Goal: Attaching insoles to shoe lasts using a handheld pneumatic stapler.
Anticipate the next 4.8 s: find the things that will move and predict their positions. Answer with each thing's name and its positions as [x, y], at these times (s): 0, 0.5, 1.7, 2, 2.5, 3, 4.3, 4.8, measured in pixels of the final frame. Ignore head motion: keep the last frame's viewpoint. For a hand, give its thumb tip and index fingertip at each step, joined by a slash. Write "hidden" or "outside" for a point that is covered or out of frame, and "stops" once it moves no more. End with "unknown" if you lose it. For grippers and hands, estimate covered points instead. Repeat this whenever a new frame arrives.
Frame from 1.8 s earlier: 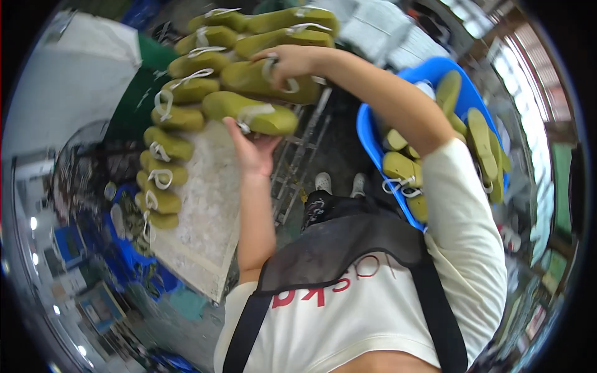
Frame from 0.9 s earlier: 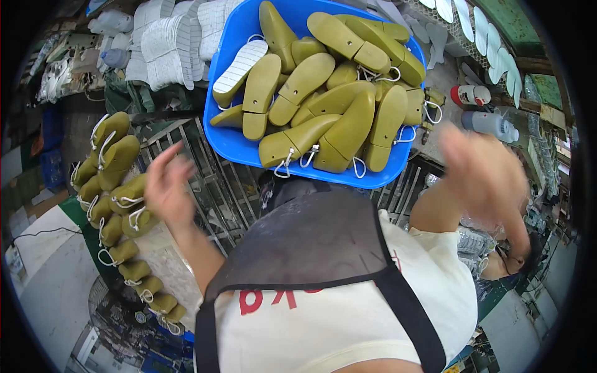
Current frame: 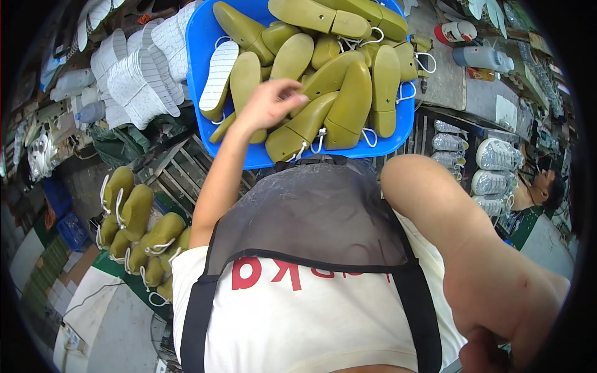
olive shoe last with cord: hidden hidden hidden hidden hidden [297, 126] [296, 128] [332, 137]
olive shoe last with cord: [299, 129] [306, 121] [242, 60] stops
olive shoe last with cord: [385, 90] [385, 90] [376, 82] [394, 83] [283, 36] stops
olive shoe last with cord: [348, 106] [348, 106] [340, 116] [299, 124] [302, 110] [303, 95] [307, 108] [307, 108]
left hand: [303, 100]/[299, 88] [303, 146]/[309, 102] [347, 83]/[348, 78] [270, 110]/[272, 105] [306, 126]/[295, 123] [297, 118]/[299, 112] [321, 113]/[326, 115] [317, 131]/[318, 131]
right hand: [514, 334]/[514, 327] [474, 368]/[477, 356] [371, 110]/[388, 79] [401, 106]/[404, 67] [340, 108]/[333, 92] [351, 126]/[339, 100] unknown

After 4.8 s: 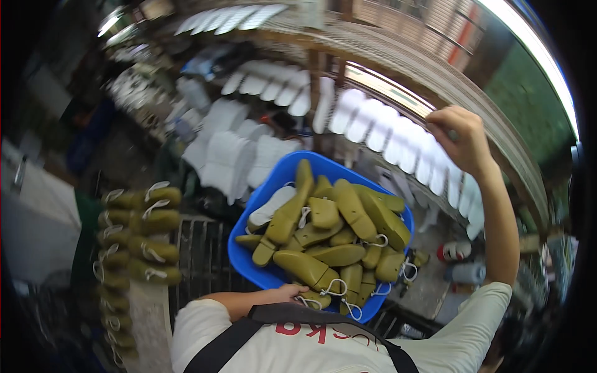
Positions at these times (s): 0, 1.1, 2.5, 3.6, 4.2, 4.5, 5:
olive shoe last with white insole: [270, 209] [270, 209] [270, 209] [270, 209] [270, 209] [276, 203] [174, 308]
olive shoe last with cord: [312, 298] [265, 206] [305, 299] [320, 278] [417, 239] [437, 255] [303, 265]
white striped insole: hidden [268, 201] [306, 296] [323, 275] [408, 235] [430, 249] [280, 264]
yellow pneumatic stapler: [418, 262] [418, 262] [419, 257] [447, 281] hidden hidden hidden
left hand: [304, 288]/[305, 289] [262, 229]/[279, 211] [313, 321]/[311, 302] [333, 287]/[328, 272] [291, 213]/[306, 188] [264, 222]/[277, 194] [169, 318]/[165, 282]
right hand: [433, 125]/[432, 121] [273, 281]/[268, 262] [412, 266]/[424, 267] [440, 277]/[438, 277] [423, 294]/[416, 249] [427, 308]/[423, 263] [329, 331]/[305, 264]

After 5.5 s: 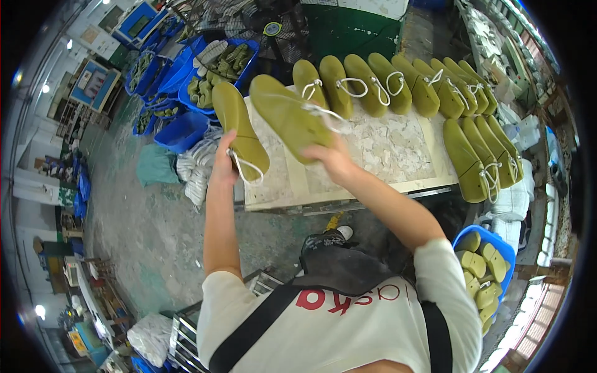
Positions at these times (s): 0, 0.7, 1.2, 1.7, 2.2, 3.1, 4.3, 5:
olive shoe last with white insole: [240, 131] [241, 111] [418, 211] hidden hidden hidden hidden hidden
olive shoe last with cord: [291, 118] [292, 102] [292, 102] hidden hidden hidden hidden hidden
yellow pneumatic stapler: hidden hidden [415, 369] [415, 369] [415, 369] [415, 369] [435, 366] outside
olive shoe last with cord: [472, 264] [472, 264] [472, 264] [472, 267] [495, 288] [474, 350] [451, 340] [470, 291]
white striped insole: hidden hidden [498, 372] [478, 372] outside [475, 350] [446, 338] [466, 286]
left hand: [232, 131]/[244, 130] [242, 88]/[236, 89] [474, 250]/[475, 244] [454, 262]/[465, 257] [491, 272]/[476, 286] [448, 335]/[445, 336] [440, 340]/[439, 333] [464, 297]/[463, 282]
right hand: [304, 152]/[308, 109] [291, 173]/[289, 143] [475, 335]/[478, 331] [483, 364]/outside outside [476, 349]/[478, 343] [430, 367]/[442, 366] outside

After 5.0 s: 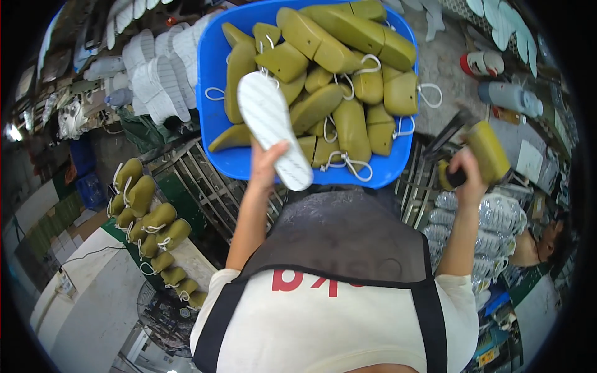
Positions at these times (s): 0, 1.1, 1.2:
yellow pneumatic stapler: [478, 151] [413, 60] [413, 60]
olive shoe last with cord: [272, 133] [230, 119] [230, 119]
white striped insole: [273, 129] [235, 115] [235, 115]
olive shoe last with cord: [282, 61] [277, 53] [273, 52]
left hand: [284, 143]/[275, 126] [258, 59]/[274, 62] [255, 63]/[276, 65]
right hand: [462, 153]/[457, 147] [277, 60]/[283, 59] [274, 61]/[285, 62]

